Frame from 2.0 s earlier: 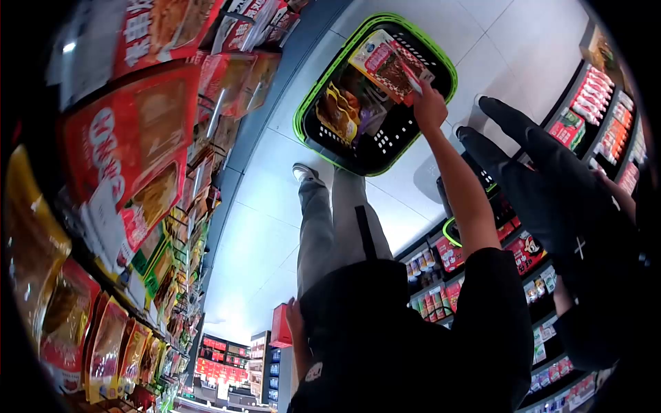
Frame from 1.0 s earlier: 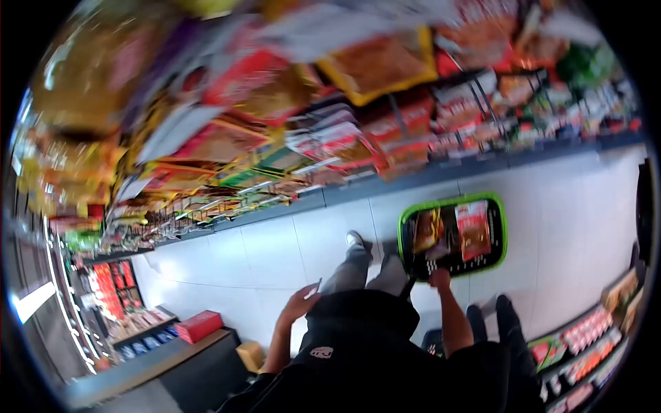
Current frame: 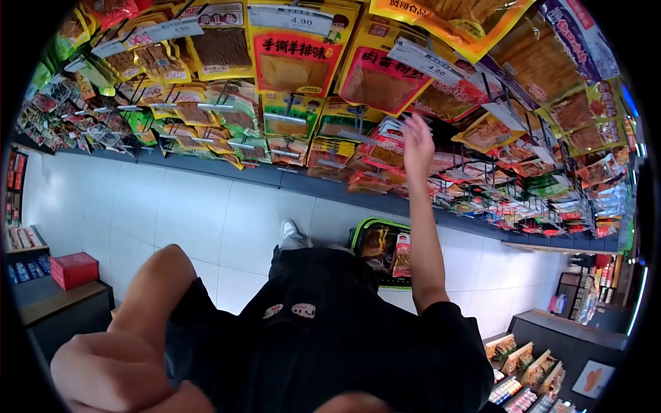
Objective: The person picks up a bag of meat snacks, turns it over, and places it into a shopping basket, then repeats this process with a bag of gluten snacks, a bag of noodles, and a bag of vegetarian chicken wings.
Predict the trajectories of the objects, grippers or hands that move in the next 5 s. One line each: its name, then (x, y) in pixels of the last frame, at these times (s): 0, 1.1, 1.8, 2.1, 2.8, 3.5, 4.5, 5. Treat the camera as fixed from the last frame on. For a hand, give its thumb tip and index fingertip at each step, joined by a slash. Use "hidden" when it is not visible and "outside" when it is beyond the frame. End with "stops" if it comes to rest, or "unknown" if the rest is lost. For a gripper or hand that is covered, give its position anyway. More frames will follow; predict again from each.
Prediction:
yellow and pink noodle snack bag: (386, 70) (394, 108) (385, 167) (407, 171) (431, 174) (434, 174) (434, 177) (433, 172)
left hand: outside outside (523, 359)/(508, 343) (548, 366)/(527, 321) (546, 338)/(539, 310) (556, 308)/(537, 296) (532, 319)/(531, 306) (403, 196)/(395, 217)
right hand: (406, 129)/(413, 117) (420, 133)/(415, 123) (413, 192)/(407, 183) (430, 196)/(425, 189) (447, 202)/(442, 194) stops

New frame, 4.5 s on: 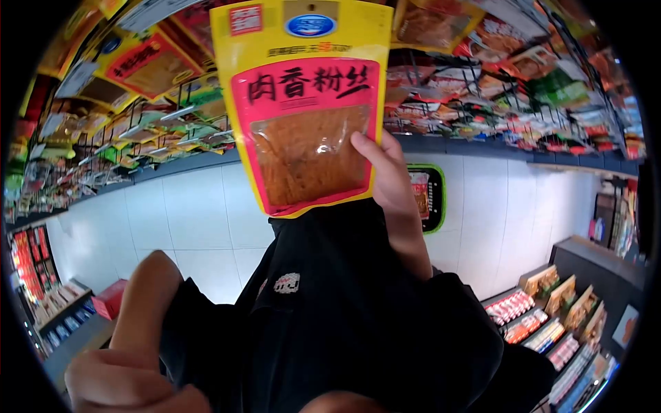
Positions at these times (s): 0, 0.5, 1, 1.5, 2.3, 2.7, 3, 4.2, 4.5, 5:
yellow and pink noodle snack bag: (308, 112) (294, 106) (292, 101) (291, 108) (248, 126) (256, 121) (264, 121) (275, 121) (275, 122) (274, 116)
left hand: outside (232, 165)/(241, 194) (239, 149)/(243, 176) (246, 161)/(242, 177) (169, 207)/(218, 151) (181, 197)/(227, 151) (194, 206)/(238, 141) (199, 173)/(246, 147) (253, 183)/(258, 158) (246, 171)/(255, 167)
right hand: (358, 137)/(348, 125) (349, 138)/(339, 123) (346, 141)/(337, 137) (334, 152)/(326, 145) (322, 178)/(320, 138) (324, 186)/(308, 164) (316, 212)/(302, 158) (315, 204)/(305, 162) (316, 204)/(311, 162) (316, 202)/(311, 160)

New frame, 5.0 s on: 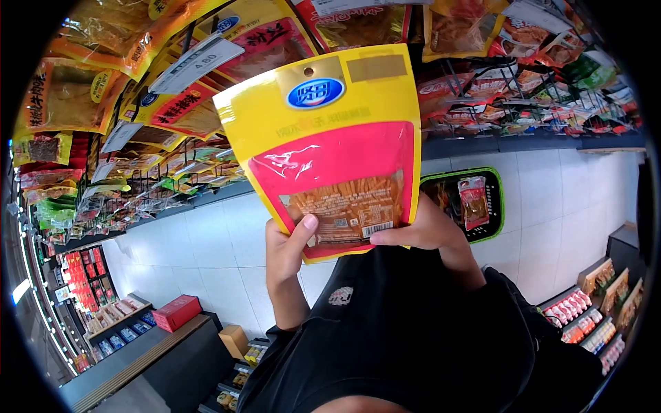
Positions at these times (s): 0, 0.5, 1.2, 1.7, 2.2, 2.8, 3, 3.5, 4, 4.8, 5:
yellow and pink noodle snack bag: (328, 160) (337, 159) (328, 157) (321, 155) (325, 153) (328, 146) (340, 140) (339, 141) (342, 146) stops
left hand: (310, 217)/(317, 209) (313, 213)/(317, 200) (278, 196)/(300, 209) (279, 200)/(304, 197) (282, 196)/(305, 210) (301, 218)/(307, 186) (315, 234)/(305, 179) (324, 237)/(305, 182) (333, 242)/(320, 198) (336, 249)/(311, 186) (334, 250)/(312, 188)
right hand: (377, 238)/(369, 197) (391, 213)/(379, 176) outside (525, 257)/(472, 220) (378, 209)/(370, 171) (384, 213)/(375, 171) (387, 204)/(380, 166) (389, 205)/(383, 166) (391, 209)/(384, 171) (392, 215)/(386, 174) (392, 217)/(386, 175)

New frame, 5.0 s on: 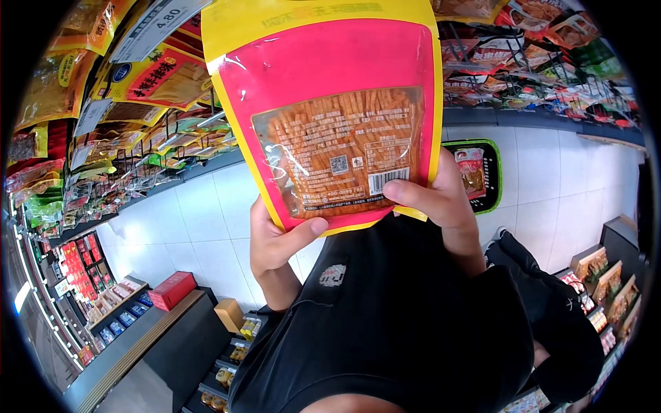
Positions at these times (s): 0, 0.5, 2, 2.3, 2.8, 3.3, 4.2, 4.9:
yellow and pink noodle snack bag: (330, 103) (334, 103) (334, 111) (334, 110) (332, 111) (331, 111) (331, 107) (351, 87)
left hand: (322, 226)/(296, 153) (325, 228)/(297, 154) (326, 222)/(300, 161) (328, 219)/(302, 158) (327, 218)/(302, 155) (326, 218)/(302, 157) (326, 206)/(294, 146) (302, 177)/(274, 145)
right hand: (391, 188)/(383, 137) (395, 199)/(384, 136) (388, 202)/(377, 140) (387, 200)/(377, 140) (384, 196)/(375, 141) (382, 196)/(374, 138) (379, 194)/(374, 139) (376, 178)/(379, 133)

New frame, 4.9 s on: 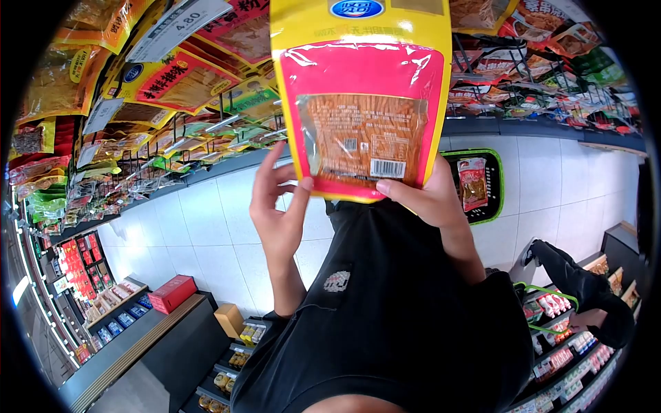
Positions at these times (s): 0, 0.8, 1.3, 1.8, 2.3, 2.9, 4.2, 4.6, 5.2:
yellow and pink noodle snack bag: (362, 98) (310, 132) (303, 143) (381, 149) (455, 195) (459, 185) (478, 179) stops
left hand: (312, 184)/(285, 152) (246, 203)/(283, 162) (246, 209)/(274, 188) (400, 208)/(400, 196) (405, 238)/(401, 226) (386, 246)/(378, 243) (332, 245)/(333, 242) (330, 234)/(334, 229) (333, 224)/(333, 218)
right hand: (384, 186)/(388, 143) (384, 184)/(373, 137) (327, 207)/(327, 198) (422, 216)/(427, 206) (482, 206)/(484, 207) (482, 187)/(491, 181) (376, 212)/(379, 206) (374, 180)/(376, 171) (325, 79)/(334, 68)

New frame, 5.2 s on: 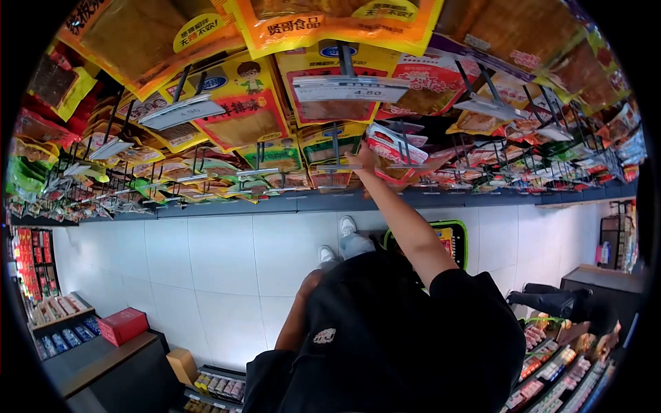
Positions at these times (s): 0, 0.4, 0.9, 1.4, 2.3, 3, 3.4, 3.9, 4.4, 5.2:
yellow and green gluten snack bag: (330, 147) (332, 151) (334, 157) (334, 204) (308, 237) (311, 246) (306, 249) (303, 254) (297, 256) (279, 262)
left hand: (327, 282)/(326, 277) (328, 277)/(327, 271) (326, 282)/(326, 277) (303, 272)/(302, 267) (286, 280)/(290, 268) (295, 301)/(294, 286) (288, 304)/(289, 290) (278, 306)/(280, 296) (271, 309)/(274, 300) (256, 308)/(259, 301)
right hand: (345, 151)/(354, 143) (350, 164)/(355, 162) (343, 173)/(346, 166) (354, 208)/(350, 206) (333, 276)/(330, 256) (336, 290)/(335, 269) (332, 295)/(333, 274) (327, 299)/(326, 279) (322, 300)/(321, 279) (315, 306)/(310, 284)

